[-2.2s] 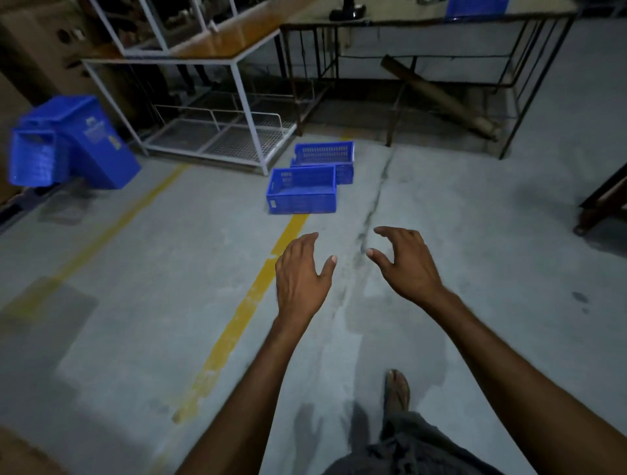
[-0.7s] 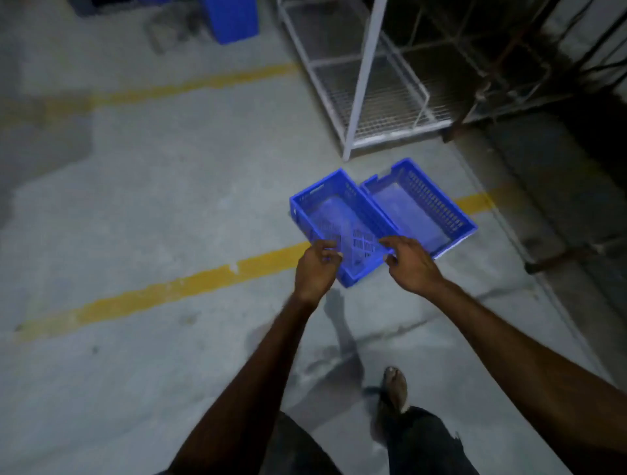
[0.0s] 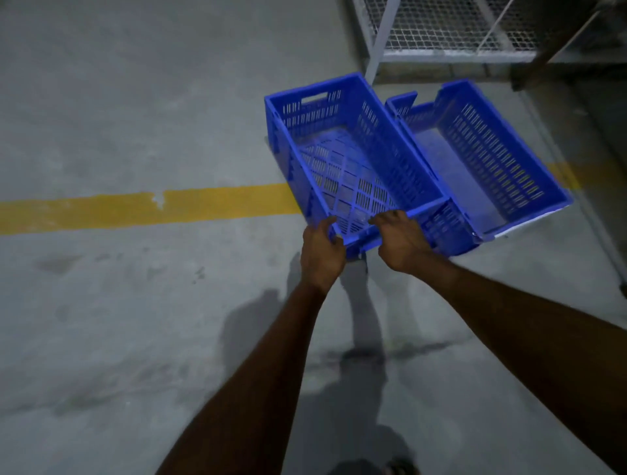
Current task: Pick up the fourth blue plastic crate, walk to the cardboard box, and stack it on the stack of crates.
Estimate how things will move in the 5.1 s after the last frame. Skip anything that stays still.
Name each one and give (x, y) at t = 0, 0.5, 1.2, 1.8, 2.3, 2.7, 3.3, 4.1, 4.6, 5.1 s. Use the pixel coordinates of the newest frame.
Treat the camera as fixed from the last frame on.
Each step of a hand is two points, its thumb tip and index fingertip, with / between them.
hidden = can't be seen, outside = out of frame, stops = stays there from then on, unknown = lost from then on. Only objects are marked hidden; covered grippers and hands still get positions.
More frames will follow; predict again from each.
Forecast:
blue crate with slotted bottom: (351, 166) (342, 165) (283, 147) (3, 16) hidden hidden hidden hidden hidden hidden
left hand: (336, 239)/(333, 222) (314, 220)/(309, 202) (201, 128)/(197, 112) unknown
right hand: (387, 246)/(371, 222) (370, 212)/(374, 211) (386, 150)/(361, 150) unknown

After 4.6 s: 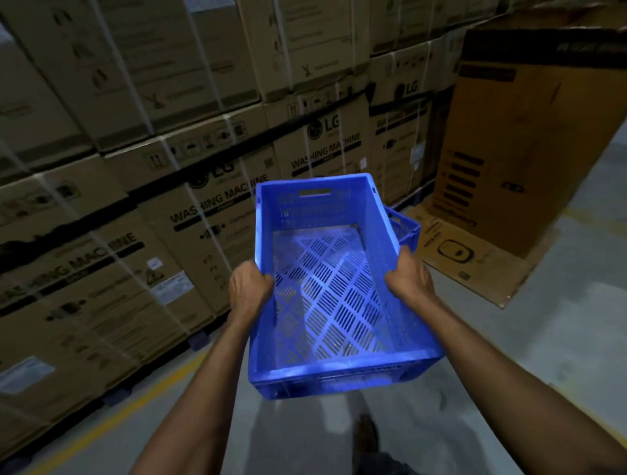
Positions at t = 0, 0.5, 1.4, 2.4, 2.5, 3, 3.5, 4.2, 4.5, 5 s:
blue crate with slotted bottom: (331, 286) (337, 198) (308, 180) (339, 195) (339, 196) (340, 201) (341, 203) (321, 209) (320, 217) (313, 213)
left hand: (264, 276)/(255, 278) (296, 193)/(296, 188) (294, 178)/(308, 172) (324, 196)/(335, 184) (324, 197)/(335, 186) (324, 198)/(334, 188) (326, 200)/(335, 192) (302, 207)/(312, 205) (303, 213)/(309, 210) (305, 219)/(307, 220)
right hand: (392, 273)/(401, 260) (385, 201)/(389, 199) (332, 208)/(346, 206) (363, 223)/(376, 215) (363, 223)/(376, 217) (362, 233)/(376, 225) (362, 234)/(375, 227) (346, 236)/(357, 230) (347, 243)/(357, 237) (316, 231)/(330, 240)

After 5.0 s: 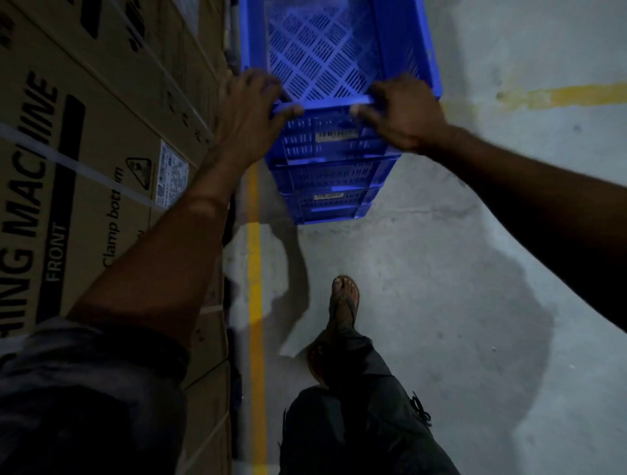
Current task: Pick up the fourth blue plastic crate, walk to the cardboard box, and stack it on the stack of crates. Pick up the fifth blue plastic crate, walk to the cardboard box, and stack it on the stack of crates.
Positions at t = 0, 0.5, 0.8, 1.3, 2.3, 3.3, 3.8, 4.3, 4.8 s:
blue crate with slotted bottom: (333, 65) (332, 45) (336, 19) (351, 44) stops
left hand: (294, 105)/(276, 108) (289, 128)/(275, 112) (381, 135)/(374, 82) outside outside outside outside outside outside
right hand: (358, 106)/(382, 105) (377, 125)/(378, 100) (493, 104)/(488, 77) outside outside outside outside outside outside

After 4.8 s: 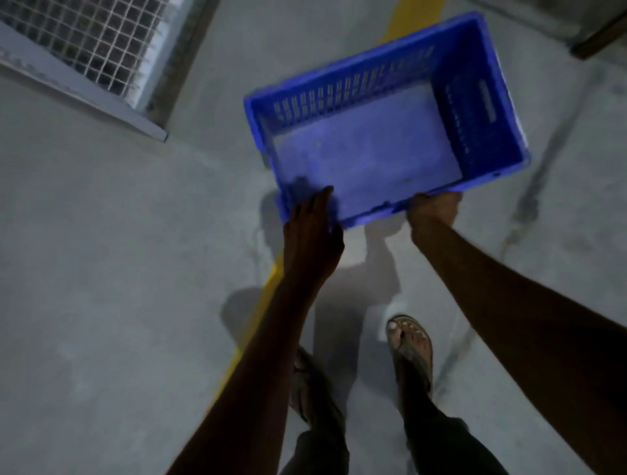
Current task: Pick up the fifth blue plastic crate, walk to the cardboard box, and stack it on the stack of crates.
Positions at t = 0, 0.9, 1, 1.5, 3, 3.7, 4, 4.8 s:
blue crate with broken rim: (384, 132) (432, 172) (435, 185) outside hidden hidden hidden hidden
left hand: (336, 228)/(325, 192) (313, 21)/(309, 38) outside/(260, 17) unknown
right hand: (420, 195)/(440, 192) outside outside unknown

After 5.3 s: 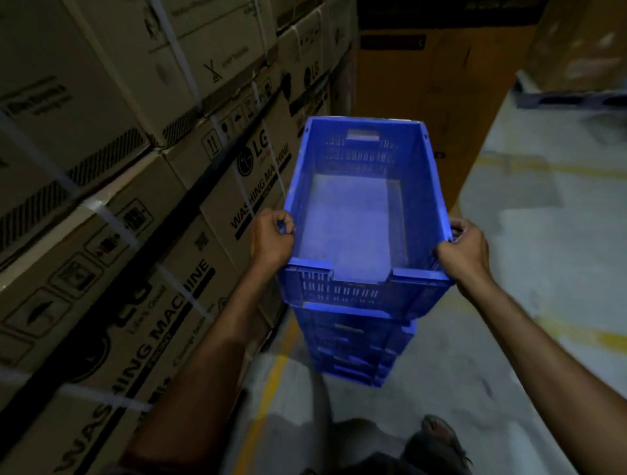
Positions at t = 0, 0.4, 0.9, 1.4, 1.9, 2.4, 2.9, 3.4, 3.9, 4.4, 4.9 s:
blue crate with broken rim: (362, 217) (371, 215) (371, 220) (374, 224) (372, 224) (363, 221) stops
left hand: (283, 236)/(286, 235) (286, 228)/(285, 225) (292, 232)/(291, 228) (295, 244)/(293, 242) (317, 251)/(305, 268) (383, 271)/(369, 285) (410, 272)/(392, 292) (435, 278)/(427, 287) (435, 294)/(425, 284) (421, 285)/(416, 292) (415, 320)/(409, 316)
right hand: (438, 249)/(441, 225) (425, 256)/(427, 222) (427, 262)/(426, 236) (424, 273)/(424, 249) (402, 276)/(408, 296) (428, 264)/(426, 267) (437, 253)/(422, 250) (461, 248)/(435, 231) (441, 244)/(428, 236) (422, 247)/(415, 245) (416, 288)/(410, 283)

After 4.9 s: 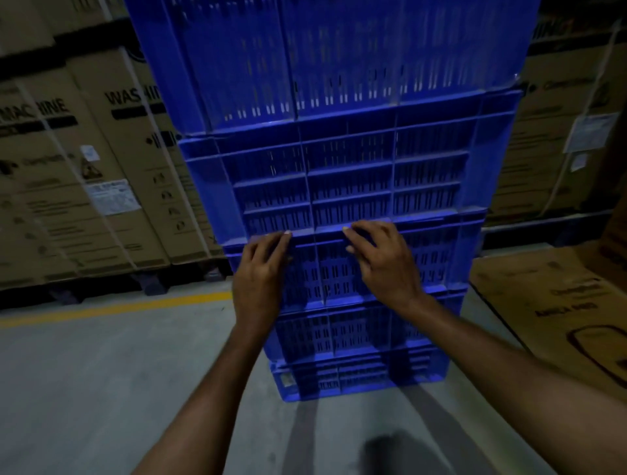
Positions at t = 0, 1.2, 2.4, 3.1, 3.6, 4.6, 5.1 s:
left hand: (288, 254)/(284, 237) (293, 310)/(296, 308) (308, 273)/(306, 258) (238, 164)/(251, 108) outside outside/(182, 9) outside
right hand: (355, 244)/(352, 226) (353, 296)/(359, 301) (353, 265)/(343, 257) (375, 111)/(349, 80) outside (292, 116)/(259, 118) outside

